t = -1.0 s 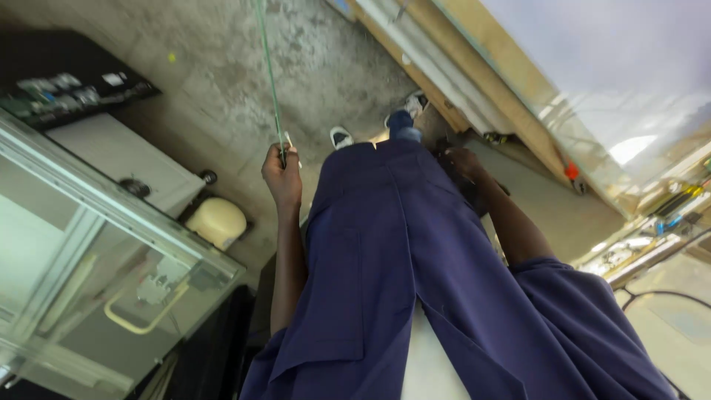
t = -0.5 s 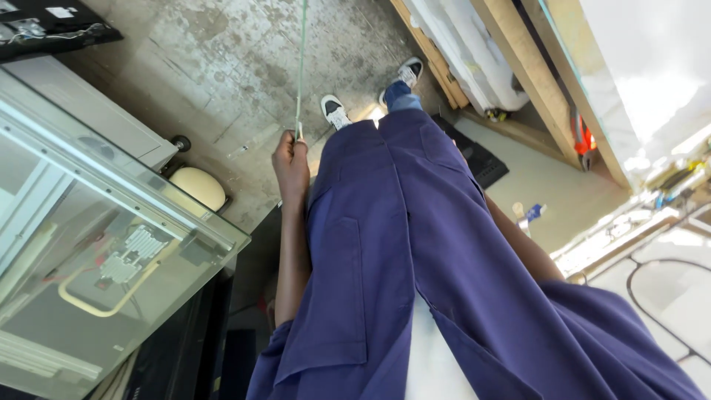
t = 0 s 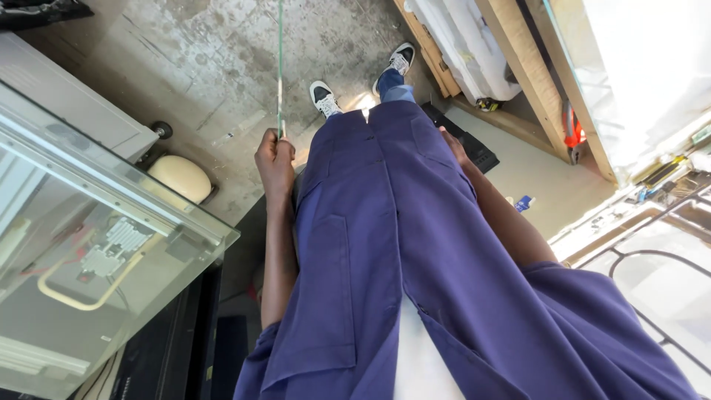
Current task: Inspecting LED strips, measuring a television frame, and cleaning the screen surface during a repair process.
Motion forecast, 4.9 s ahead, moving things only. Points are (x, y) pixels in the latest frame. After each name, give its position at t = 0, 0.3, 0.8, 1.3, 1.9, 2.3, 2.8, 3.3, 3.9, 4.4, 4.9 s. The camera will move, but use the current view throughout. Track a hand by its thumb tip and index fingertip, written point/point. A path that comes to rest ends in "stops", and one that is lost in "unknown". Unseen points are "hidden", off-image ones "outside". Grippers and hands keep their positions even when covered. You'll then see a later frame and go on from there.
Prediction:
long green LED strip: (280, 78) (258, 79) (287, 96) (336, 22) (350, 16) outside outside outside outside outside outside
tan cleaning cloth: hidden hidden hidden (465, 90) outside outside outside outside (605, 67) (682, 54) (620, 131)
left hand: (286, 142)/(290, 148) (278, 156)/(277, 158) (303, 156)/(308, 156) (340, 102)/(344, 104) (364, 63)/(368, 67) (408, 40)/(409, 35) (404, 16)/(415, 15) outside outside outside outside
right hand: (436, 129)/(434, 130) (472, 93)/(477, 88) (491, 109)/(494, 107) (541, 105)/(537, 103) outside outside outside unknown

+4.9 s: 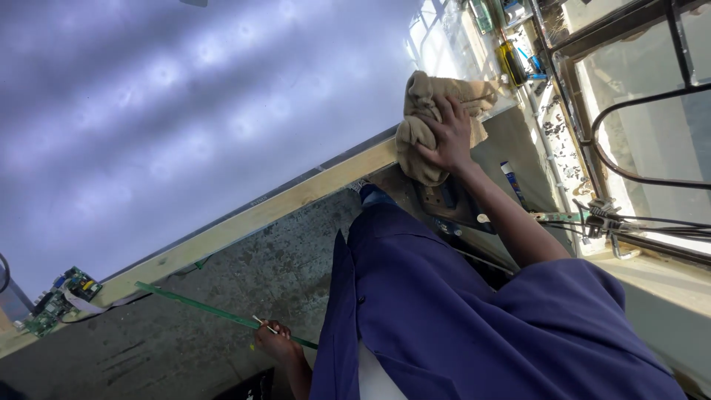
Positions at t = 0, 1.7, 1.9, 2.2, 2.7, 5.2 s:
long green LED strip: (228, 314) hidden (235, 360) (269, 360) (296, 383) outside
tan cleaning cloth: (440, 122) (311, 93) (311, 93) (310, 99) outside (64, 182)
white dispenser bottle with metal flip lid: (194, 3) outside outside hidden hidden hidden
right hand: (414, 140)/(415, 116) outside outside (268, 133)/(254, 94) outside (36, 218)/(14, 237)

